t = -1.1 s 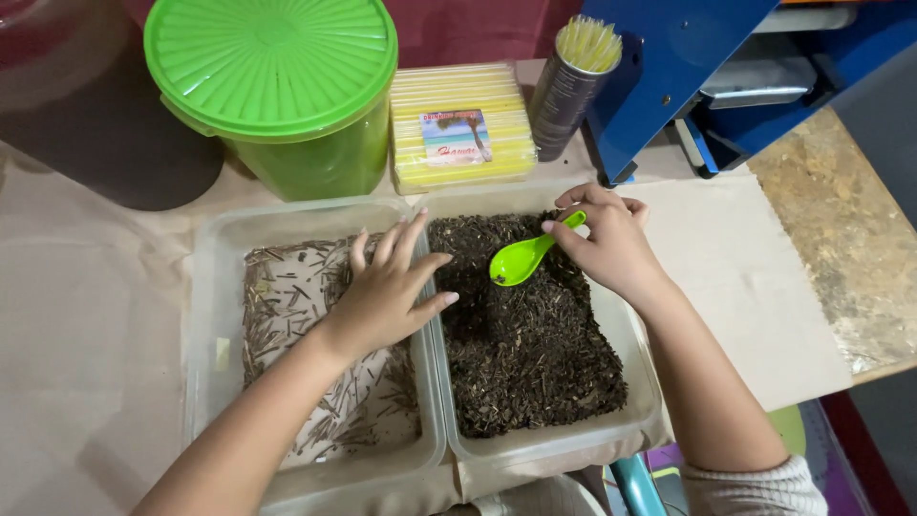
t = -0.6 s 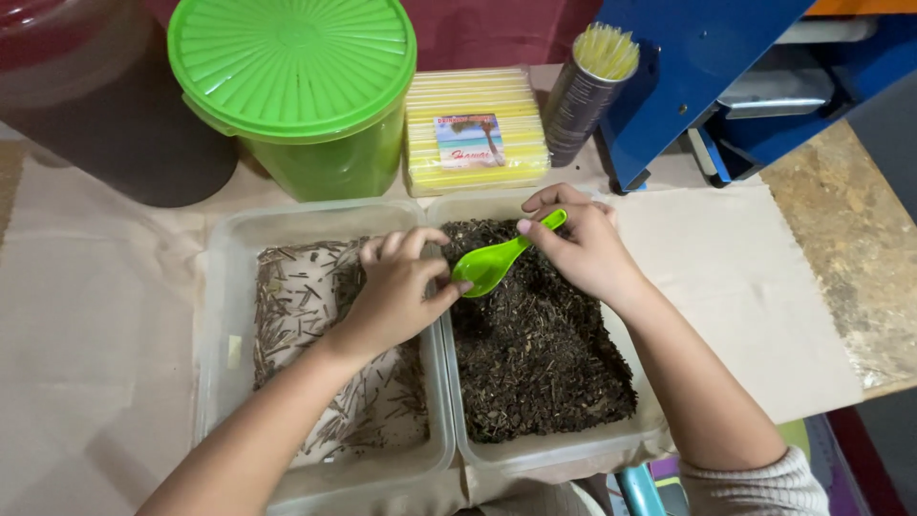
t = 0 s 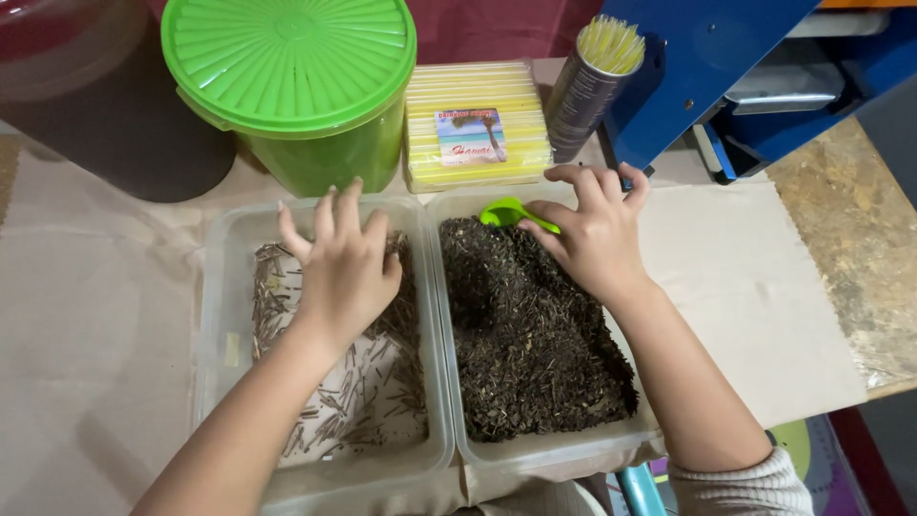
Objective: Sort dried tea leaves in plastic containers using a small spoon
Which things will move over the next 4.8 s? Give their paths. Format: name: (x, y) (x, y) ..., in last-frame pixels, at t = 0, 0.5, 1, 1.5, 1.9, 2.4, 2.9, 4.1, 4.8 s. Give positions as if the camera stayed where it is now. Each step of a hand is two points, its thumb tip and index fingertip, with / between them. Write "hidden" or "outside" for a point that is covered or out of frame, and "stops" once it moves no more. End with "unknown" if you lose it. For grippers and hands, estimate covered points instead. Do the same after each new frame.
small green plastic spoon: (517, 215) (566, 272) (544, 278) (537, 273) (530, 269) (529, 273) stops
left hand: (390, 255)/(380, 239) (467, 293)/(454, 254) (464, 292)/(451, 264) (469, 293)/(468, 261) (483, 306)/(485, 275) (482, 312)/(489, 292) (486, 317)/(498, 297) (496, 284)/(500, 281) (495, 279)/(487, 276)
right hand: (522, 218)/(536, 210) (574, 238)/(599, 247) (547, 256)/(563, 259) (554, 236)/(563, 252) (549, 244)/(557, 250) (550, 244)/(556, 252) (549, 248)/(554, 253) stops

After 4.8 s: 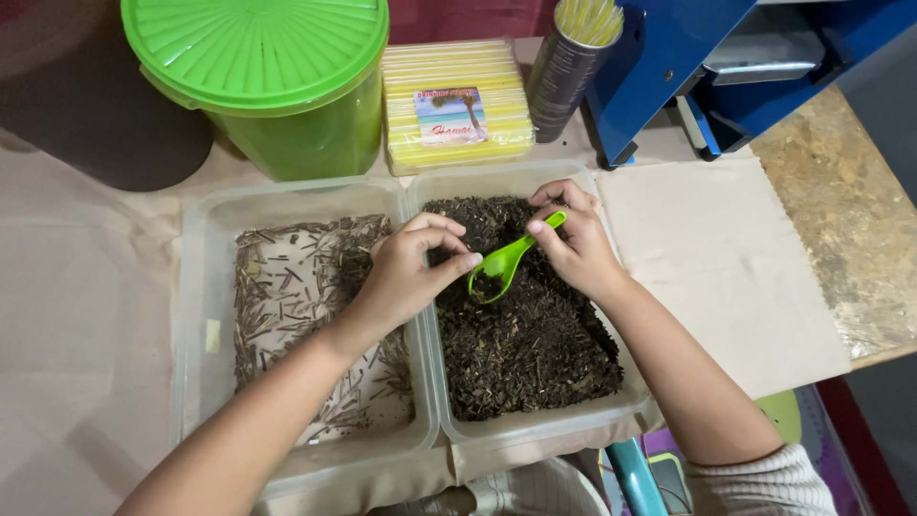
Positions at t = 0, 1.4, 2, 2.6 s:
small green plastic spoon: (509, 257) (508, 264) (501, 276) (502, 277)
left hand: (475, 257)/(468, 255) (477, 263)/(471, 260) (487, 275)/(484, 271) (491, 286)/(474, 272)
right hand: (528, 224)/(532, 233) (517, 274)/(539, 258) (519, 228)/(530, 241) (523, 231)/(529, 245)

